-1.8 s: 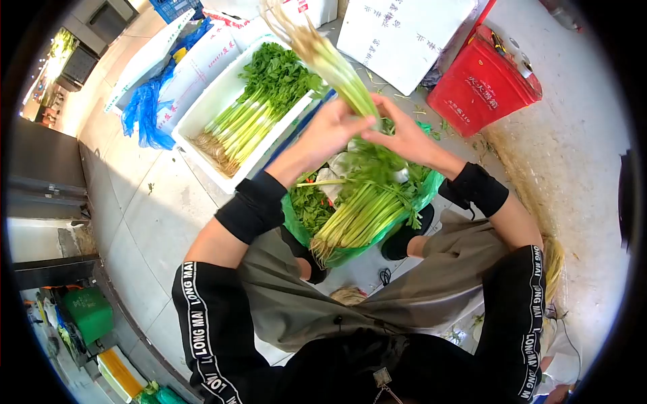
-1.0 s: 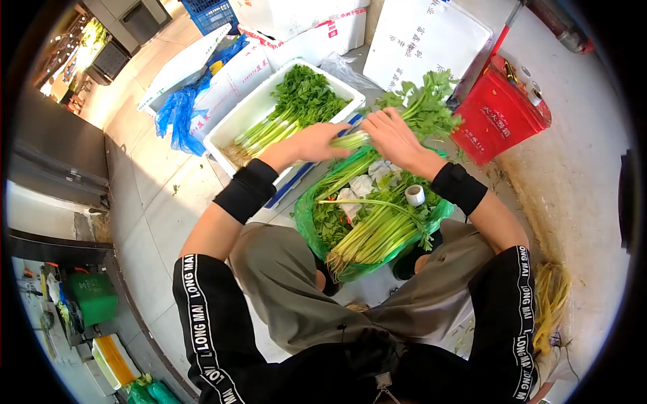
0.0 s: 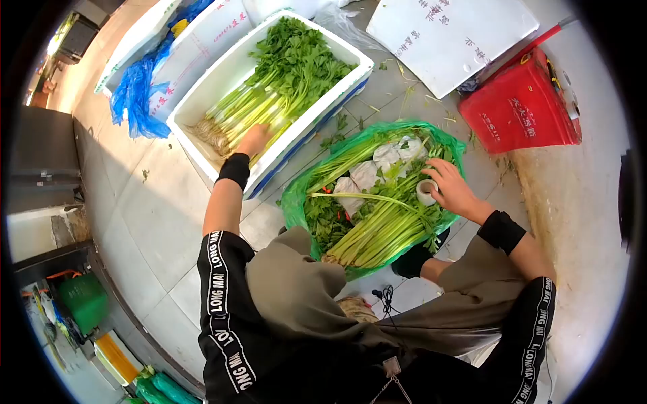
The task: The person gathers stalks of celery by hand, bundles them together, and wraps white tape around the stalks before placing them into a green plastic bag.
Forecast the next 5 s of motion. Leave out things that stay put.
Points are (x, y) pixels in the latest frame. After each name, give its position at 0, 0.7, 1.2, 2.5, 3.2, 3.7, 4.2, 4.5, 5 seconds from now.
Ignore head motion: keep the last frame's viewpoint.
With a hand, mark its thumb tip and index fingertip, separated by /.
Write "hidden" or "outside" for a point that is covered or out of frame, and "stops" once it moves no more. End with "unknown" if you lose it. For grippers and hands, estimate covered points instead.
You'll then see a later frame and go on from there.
taped celery bundle: (278, 119) (304, 136) (269, 114) (267, 123) stops
single celery stalk: (376, 197) (376, 197) (376, 197) (376, 197) (376, 197) (377, 211) (392, 165) (357, 184) hidden
left hand: (270, 131)/(268, 120) (294, 67)/(295, 60) (244, 147)/(240, 137) (476, 148)/(460, 121) (367, 148)/(368, 140) (378, 155)/(377, 150) (371, 147)/(370, 137) (370, 153)/(370, 144) (365, 165)/(365, 156)
right hand: (435, 185)/(427, 168) (434, 206)/(432, 191) (430, 207)/(422, 190) (433, 195)/(428, 178) (379, 209)/(369, 188) (378, 211)/(375, 205) (395, 162)/(382, 156) (388, 219)/(373, 212) (363, 246)/(352, 229)

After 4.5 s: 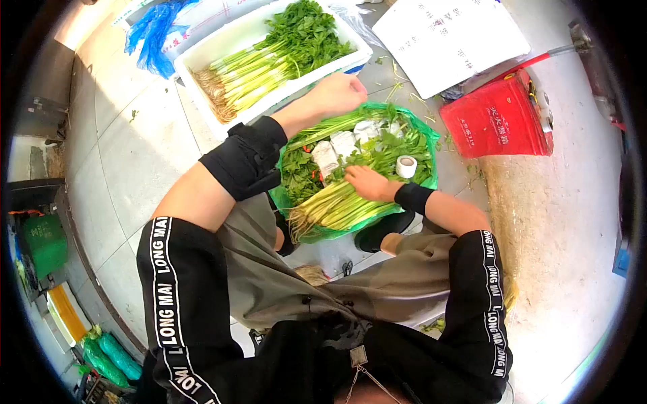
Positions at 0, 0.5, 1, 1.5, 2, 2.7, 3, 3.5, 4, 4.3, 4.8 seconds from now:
loose celery bunch: (346, 192) (346, 192) (343, 191) (343, 159) (383, 109) (454, 101) (449, 93) (436, 97) (429, 91) (428, 89) (418, 102)
left hand: (362, 95)/(361, 93) (358, 100)/(357, 98) (353, 107)/(352, 104) (354, 53)/(357, 55) (393, 122)/(379, 150) (383, 65)/(376, 79) (434, 65)/(432, 67) (424, 71)/(427, 61) (424, 47)/(424, 49) (441, 58)/(418, 43) (440, 108)/(436, 103)
right hand: (360, 182)/(347, 173) (333, 205)/(325, 187) (334, 206)/(327, 192) (330, 173)/(324, 158) (372, 104)/(364, 81) (464, 98)/(448, 67) (456, 78)/(449, 57) (437, 71)/(442, 59) (430, 68)/(434, 60) (436, 60)/(436, 57) (423, 72)/(436, 66)

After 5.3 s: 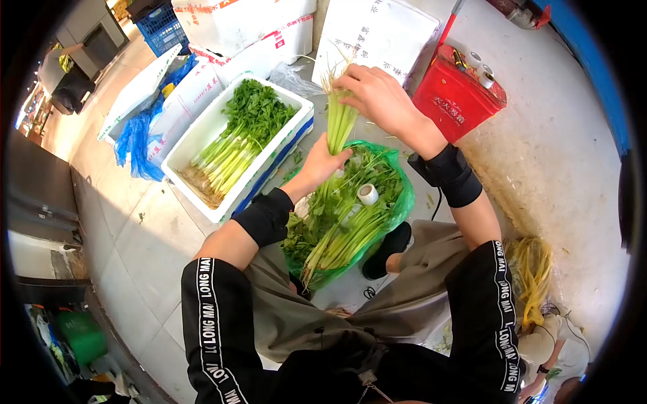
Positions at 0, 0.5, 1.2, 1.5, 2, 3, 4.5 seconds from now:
loose celery bunch: (335, 147) (334, 152) (326, 147) (326, 150) (331, 152) (318, 149) (321, 149)
left hand: (351, 148)/(343, 138) (346, 157)/(340, 146) (345, 150)/(337, 146) (343, 160)/(335, 157) (344, 162)/(338, 161) (336, 148)/(334, 138) (334, 147)/(339, 134)
right hand: (345, 98)/(340, 83) (363, 70)/(360, 62) (333, 102)/(336, 83) (342, 104)/(344, 88) (347, 101)/(353, 96) (387, 80)/(390, 70) (344, 96)/(348, 88)

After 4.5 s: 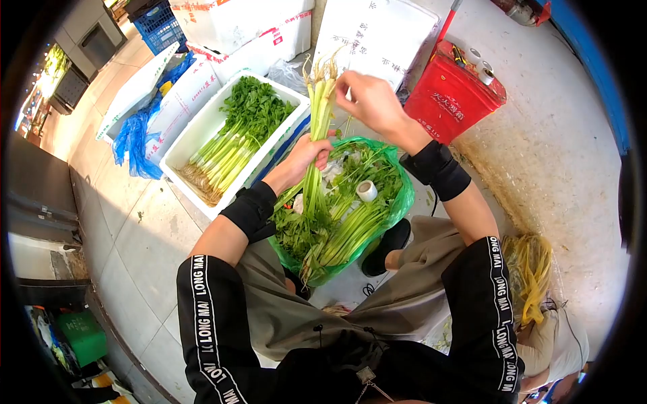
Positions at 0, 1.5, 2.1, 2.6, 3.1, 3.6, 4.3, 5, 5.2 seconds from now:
left hand: (331, 144)/(336, 131) (329, 135)/(339, 132) (328, 132)/(333, 135) (327, 132)/(333, 135) (327, 131)/(334, 134) (327, 130)/(333, 136) (329, 130)/(334, 135) stops
right hand: (340, 93)/(344, 85) (342, 85)/(338, 84) (359, 82)/(356, 75) (367, 89)/(370, 78) (350, 86)/(350, 95) (375, 70)/(380, 70) (350, 93)/(352, 96) (375, 101)/(377, 84) (334, 95)/(331, 105)

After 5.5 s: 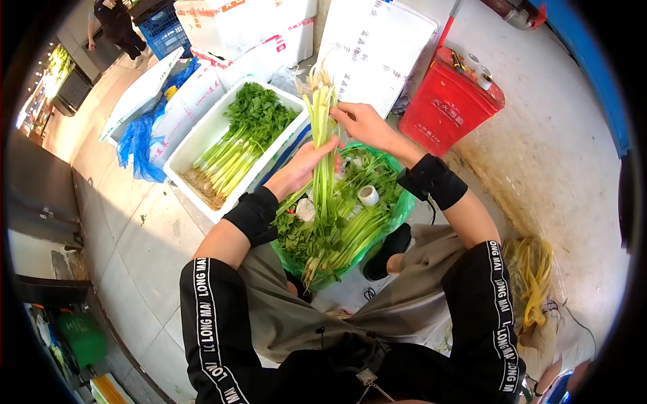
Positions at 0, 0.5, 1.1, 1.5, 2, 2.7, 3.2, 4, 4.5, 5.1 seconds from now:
loose celery bunch: (322, 149) (324, 150) (322, 152) (324, 155) (331, 158) (339, 154) stops
left hand: (336, 135)/(343, 145) (339, 136)/(339, 146) (341, 139)/(335, 149) (338, 142)/(336, 154) (336, 137)/(346, 157) (331, 136)/(341, 143) (327, 135)/(332, 139) (336, 148)/(349, 147) (337, 150)/(348, 141) (355, 153)/(349, 161)
right hand: (334, 109)/(334, 114) (333, 102)/(339, 109) (330, 108)/(332, 109) (319, 118)/(323, 109) (322, 110)/(325, 109) (337, 100)/(335, 104) (346, 89)/(332, 100) (319, 108)/(324, 107) (316, 116)/(324, 110) (340, 83)/(348, 78)

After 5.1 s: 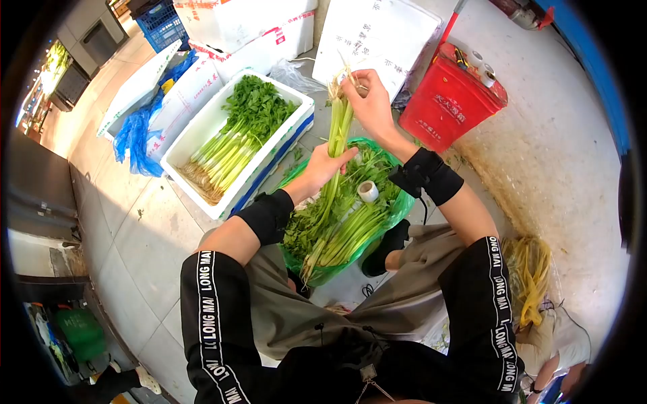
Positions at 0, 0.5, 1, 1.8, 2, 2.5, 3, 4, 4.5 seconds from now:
loose celery bunch: (337, 149) (335, 149) (236, 125) (229, 145) (229, 148) (229, 151) (215, 148) (304, 131) (316, 131)
small bunch of celery stalks: (334, 232) (334, 232) (334, 232) (334, 232) (334, 235) (335, 236) (339, 191) (335, 112) (335, 127)
left hand: (356, 149)/(349, 157) (354, 148)/(347, 156) (242, 96)/(245, 107) (234, 119)/(239, 139) (234, 121)/(240, 143) (234, 124)/(241, 148) (221, 120)/(226, 139) (316, 100)/(320, 97) (321, 103)/(332, 109)
right hand: (342, 78)/(350, 72) (336, 90)/(344, 84) (356, 197)/(349, 193) (317, 250)/(309, 244) (318, 251)/(311, 246) (321, 258)/(314, 249) (319, 205)/(311, 196) (312, 83)/(318, 73) (314, 86)/(335, 78)

